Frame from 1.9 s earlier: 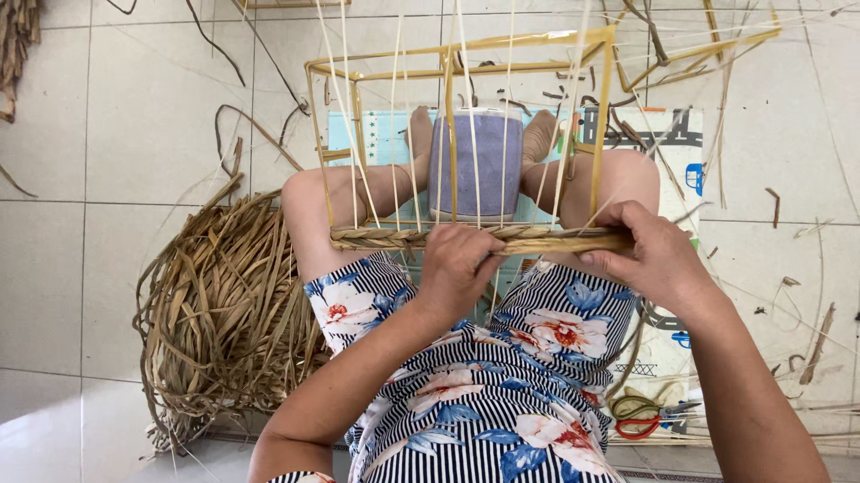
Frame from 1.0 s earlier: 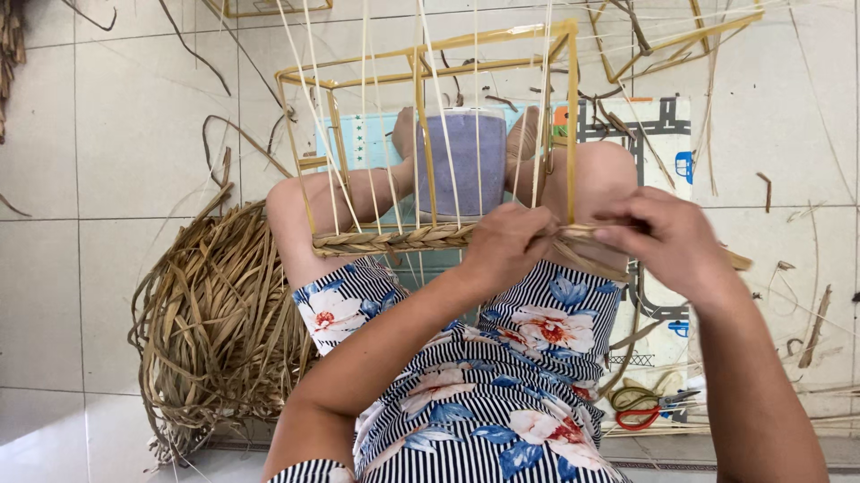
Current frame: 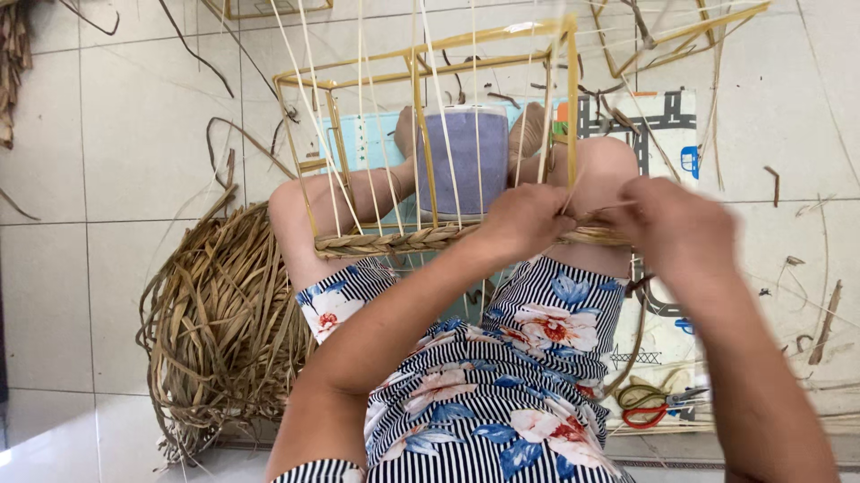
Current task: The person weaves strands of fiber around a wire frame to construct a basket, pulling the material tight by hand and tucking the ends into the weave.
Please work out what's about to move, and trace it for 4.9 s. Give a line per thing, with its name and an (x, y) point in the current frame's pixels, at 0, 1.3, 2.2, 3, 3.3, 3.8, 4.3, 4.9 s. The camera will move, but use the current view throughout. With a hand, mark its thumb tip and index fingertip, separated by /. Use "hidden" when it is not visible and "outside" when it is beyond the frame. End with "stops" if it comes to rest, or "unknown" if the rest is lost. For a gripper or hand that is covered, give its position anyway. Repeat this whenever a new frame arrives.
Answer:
long tan fiber weaving strands: (611, 235) (621, 197) (681, 217) (588, 239) (595, 232) (620, 208) (592, 222) (595, 237)
left hand: (572, 224)/(563, 215) (571, 225)/(562, 221) (570, 216)/(561, 214) (557, 229)/(558, 218) (556, 236)/(555, 222) (572, 222)/(566, 217) (548, 218)/(546, 226) (539, 232)/(553, 234)
right hand: (628, 210)/(644, 199) (635, 214)/(633, 211) (805, 188)/(775, 192) (582, 249)/(586, 221) (606, 242)/(600, 228) (587, 223)/(589, 209) (600, 237)/(598, 222) (600, 237)/(602, 249)

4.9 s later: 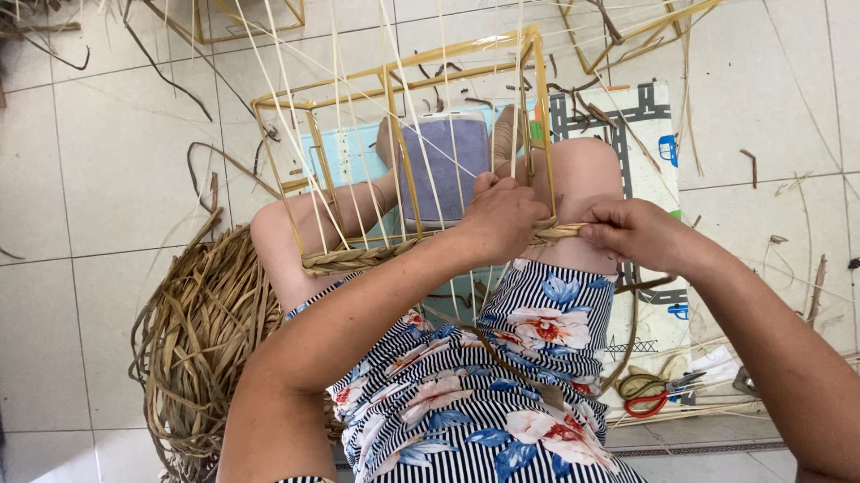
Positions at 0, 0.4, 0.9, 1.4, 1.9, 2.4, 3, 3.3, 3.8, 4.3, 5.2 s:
long tan fiber weaving strands: (578, 231) (604, 208) (597, 189) (560, 217) (450, 224) (410, 241) (474, 208) (510, 196) (502, 229) (500, 216) (407, 165)
left hand: (522, 230)/(537, 231) (518, 226)/(530, 233) (515, 213)/(552, 199) (547, 250)/(545, 248) (313, 257)/(317, 220) (489, 216)/(505, 189) (533, 210)/(536, 202) (524, 210)/(542, 194) (499, 207)/(501, 190) (518, 220)/(524, 197) (491, 224)/(491, 212)
right hand: (584, 230)/(587, 243) (557, 226)/(551, 215) (559, 234)/(560, 197) (559, 232)/(559, 200) (563, 218)/(571, 186) (546, 227)/(543, 201) (552, 216)/(547, 206) (546, 207)/(535, 191) (535, 221)/(526, 211) (541, 194)/(533, 191) (513, 209)/(521, 204)

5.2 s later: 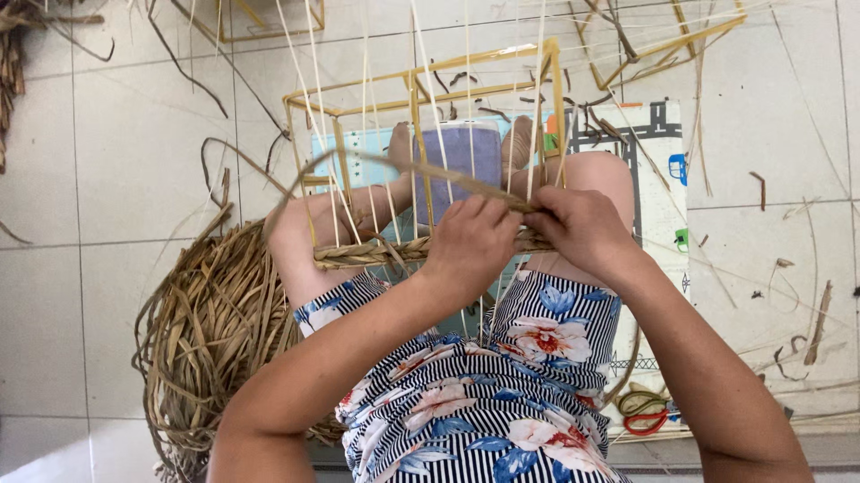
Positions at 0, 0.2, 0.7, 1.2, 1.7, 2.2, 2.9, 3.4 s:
long tan fiber weaving strands: (430, 172) (433, 134) (430, 163) (389, 203) (411, 227) (405, 229) (413, 208) (436, 229)
left hand: (509, 234)/(510, 223) (525, 263)/(527, 250) (534, 202)/(533, 200) (504, 216)/(499, 206) (512, 255)/(502, 252) (497, 228)/(500, 224) (440, 216)/(447, 207) (468, 281)/(476, 275)
right hand: (531, 222)/(539, 217) (537, 221)/(543, 215) (549, 238)/(544, 228) (535, 230)/(524, 223) (539, 216)/(532, 212) (533, 215)/(528, 212) (504, 233)/(510, 225) (514, 227)/(521, 224)

